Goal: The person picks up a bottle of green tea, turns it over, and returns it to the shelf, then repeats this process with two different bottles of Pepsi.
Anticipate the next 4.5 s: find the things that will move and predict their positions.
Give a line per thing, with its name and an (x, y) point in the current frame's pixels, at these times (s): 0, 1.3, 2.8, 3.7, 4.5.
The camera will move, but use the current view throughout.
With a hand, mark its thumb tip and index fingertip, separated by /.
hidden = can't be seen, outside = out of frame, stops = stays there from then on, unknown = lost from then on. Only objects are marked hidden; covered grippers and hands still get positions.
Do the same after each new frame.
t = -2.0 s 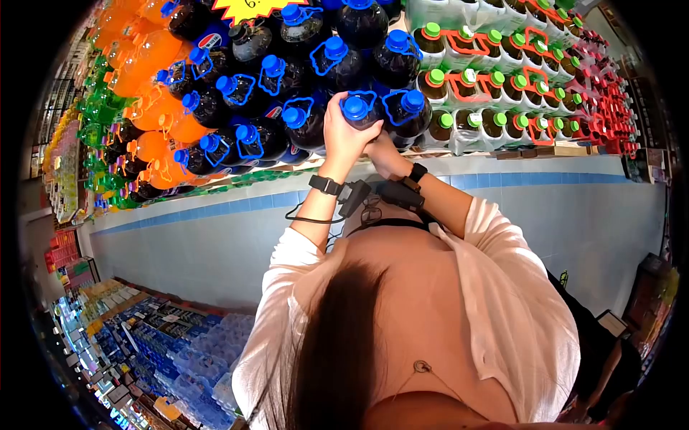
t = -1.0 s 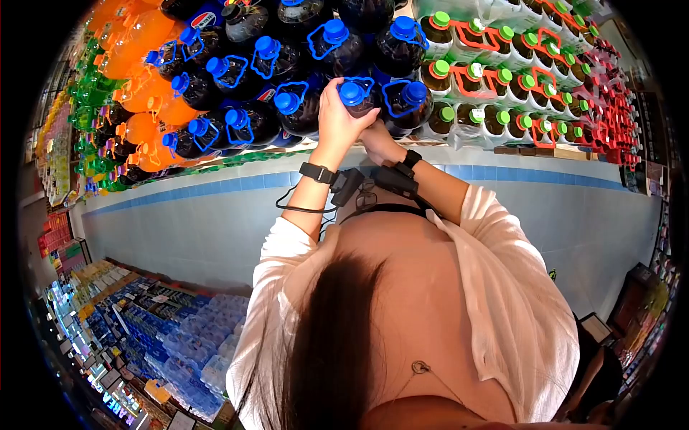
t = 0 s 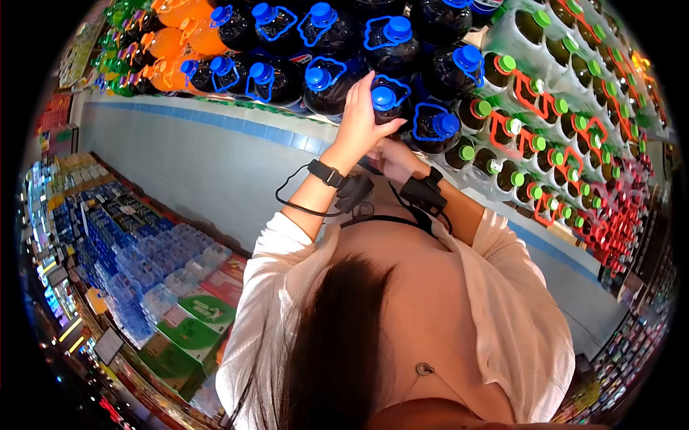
large Pepsi bottle with blue cap: (388, 104) (319, 107) stops
large Pepsi bottle with blue cap: (326, 90) (323, 92) (315, 104) (310, 111) (304, 111)
left hand: (401, 122)/(372, 71) (335, 98)/(328, 68) (321, 115)/(317, 90) (303, 97)/(304, 65) (259, 165)/(289, 110)
right hand: (364, 139)/(361, 134) (311, 111)/(348, 81) (303, 132)/(336, 82) (294, 155)/(346, 79) (334, 92)/(309, 75)

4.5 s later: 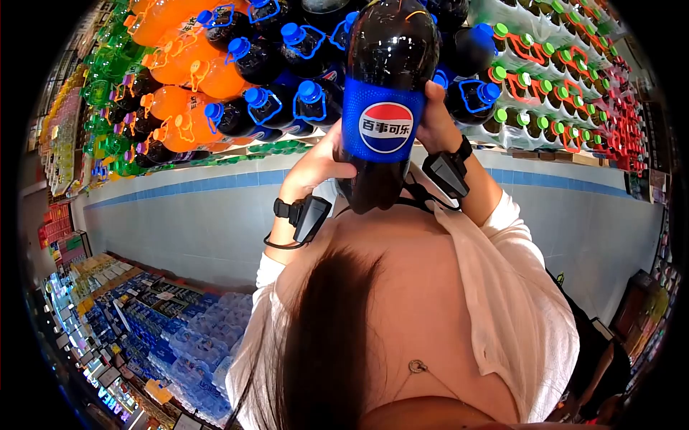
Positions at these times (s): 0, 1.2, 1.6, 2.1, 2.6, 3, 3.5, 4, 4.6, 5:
large Pepsi bottle with blue cap: (384, 107) (373, 85) (378, 85) (386, 88) (389, 70) (391, 72) (409, 71) (421, 92) (415, 113) (413, 119)
left hand: (352, 173)/(362, 113) (372, 157)/(331, 103) (360, 163)/(327, 104) (355, 171)/(361, 123) (364, 177)/(366, 111) (385, 169)/(353, 104) (393, 165)/(348, 103) (371, 182)/(375, 103) (447, 43)/outside (446, 38)/(454, 25)
right hand: (427, 77)/(381, 73) (411, 82)/(390, 79) (423, 72)/(396, 72) (438, 69)/(344, 68) (437, 75)/(389, 56) (399, 100)/(395, 54) (420, 96)/(406, 59) (467, 105)/(409, 85) (436, 109)/(386, 76) (439, 131)/(393, 85)

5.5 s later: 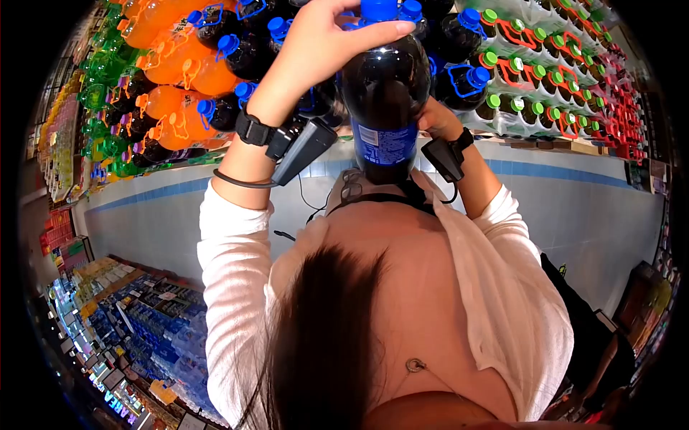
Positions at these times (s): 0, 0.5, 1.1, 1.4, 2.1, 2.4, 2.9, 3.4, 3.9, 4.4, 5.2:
large Pepsi bottle with blue cap: (385, 97) (365, 107) (370, 97) (370, 95) (369, 87) (369, 89) (368, 89) (364, 89) stops
left hand: (407, 27)/(397, 16) (363, 52)/(365, 53) (377, 66)/(371, 62) (376, 65)/(368, 59) (376, 59)/(368, 56) (377, 65)/(367, 61) (378, 67)/(366, 61) (373, 81)/(352, 54) (373, 84)/(356, 56) (344, 24)/(319, 1) (359, 16)/(346, 8)
right hand: (413, 131)/(372, 74) (379, 146)/(365, 83) (371, 131)/(388, 89) (362, 126)/(390, 88) (359, 115)/(391, 81) (364, 116)/(393, 79) (365, 119)/(392, 75) (368, 119)/(387, 75) (369, 118)/(386, 72) (376, 106)/(384, 82) (359, 97)/(375, 62)

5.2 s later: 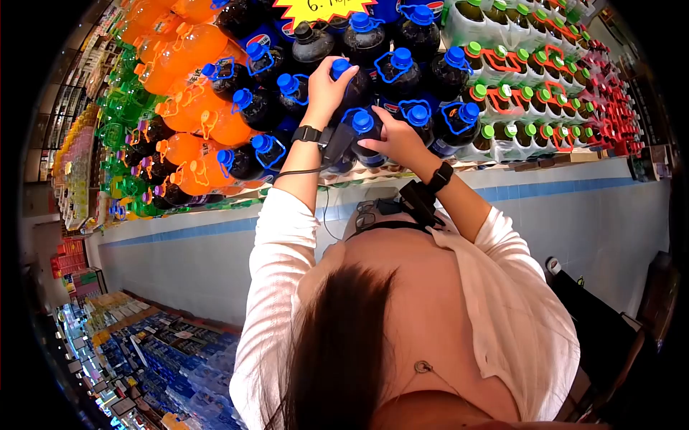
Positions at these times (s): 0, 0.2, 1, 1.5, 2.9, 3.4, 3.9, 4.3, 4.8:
large Pepsi bottle with blue cap: (350, 84) (351, 83) (342, 70) (332, 35) (367, 126) (374, 131) (383, 132) (390, 137) (390, 139)
left hand: (356, 69)/(345, 62) (358, 71)/(347, 64) (336, 33)/(330, 23) outside (365, 146)/(342, 106) (381, 157)/(350, 116) (390, 168)/(359, 115) (366, 198)/(360, 140) (383, 224)/(374, 160)
right hand: (364, 145)/(375, 111) (363, 140)/(373, 112) (363, 138)/(372, 112) (346, 93)/(388, 17) (399, 129)/(361, 111) (409, 133)/(369, 131) (421, 140)/(376, 136) (429, 144)/(381, 140) (427, 147)/(384, 133)

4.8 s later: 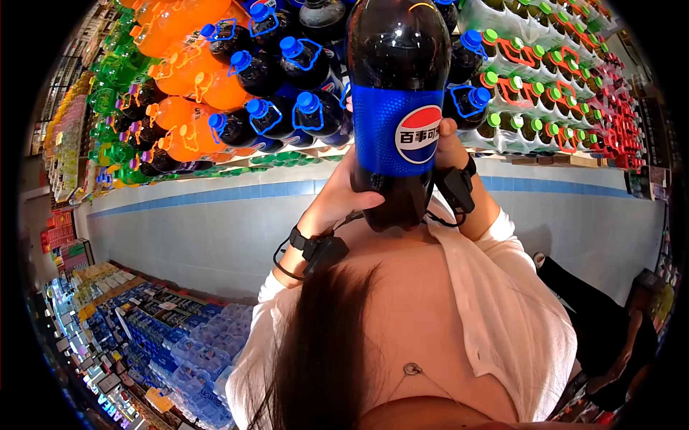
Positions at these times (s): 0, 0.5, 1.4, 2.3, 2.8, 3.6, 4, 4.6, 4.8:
large Pepsi bottle with blue cap: (397, 113) (389, 102) (410, 119) (363, 133) (359, 66) (349, 10) (349, 22) (352, 29) (354, 34)
left hand: (384, 201)/(379, 133) (389, 175)/(365, 123) (360, 199)/(378, 148) (374, 87)/(350, 43) outside outside outside (364, 2)/(360, 2) (365, 10)/(361, 11)
right hand: (438, 125)/(391, 106) (396, 116)/(383, 89) (441, 143)/(394, 109) (387, 194)/(370, 103) (359, 119)/(370, 13) (345, 55)/outside (351, 66)/(363, 21) (339, 58)/(367, 5) (342, 59)/(364, 14)

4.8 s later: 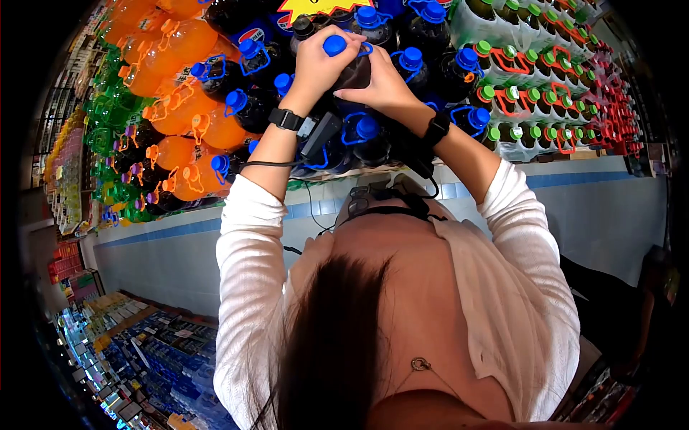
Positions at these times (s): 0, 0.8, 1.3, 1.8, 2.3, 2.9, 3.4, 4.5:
large Pepsi bottle with blue cap: (349, 68) (351, 81) (353, 82) (353, 82) (349, 84) (349, 84) (349, 84) hidden
large Pepsi bottle with blue cap: (325, 156) (325, 156) (325, 156) (325, 156) (325, 156) (315, 158) (316, 164) (312, 197)
left hand: (358, 43)/(354, 43) (362, 63)/(358, 64) (365, 67)/(358, 69) (364, 72)/(352, 57) (290, 156)/(279, 144) (334, 181)/(302, 156) (335, 186)/(303, 161) (344, 214)/(294, 176)
right hand: (340, 96)/(357, 44) (345, 106)/(367, 63) (342, 100)/(364, 68) (346, 105)/(370, 69) (344, 119)/(345, 96) (295, 152)/(303, 131) (297, 159)/(304, 144) (280, 206)/(292, 178)

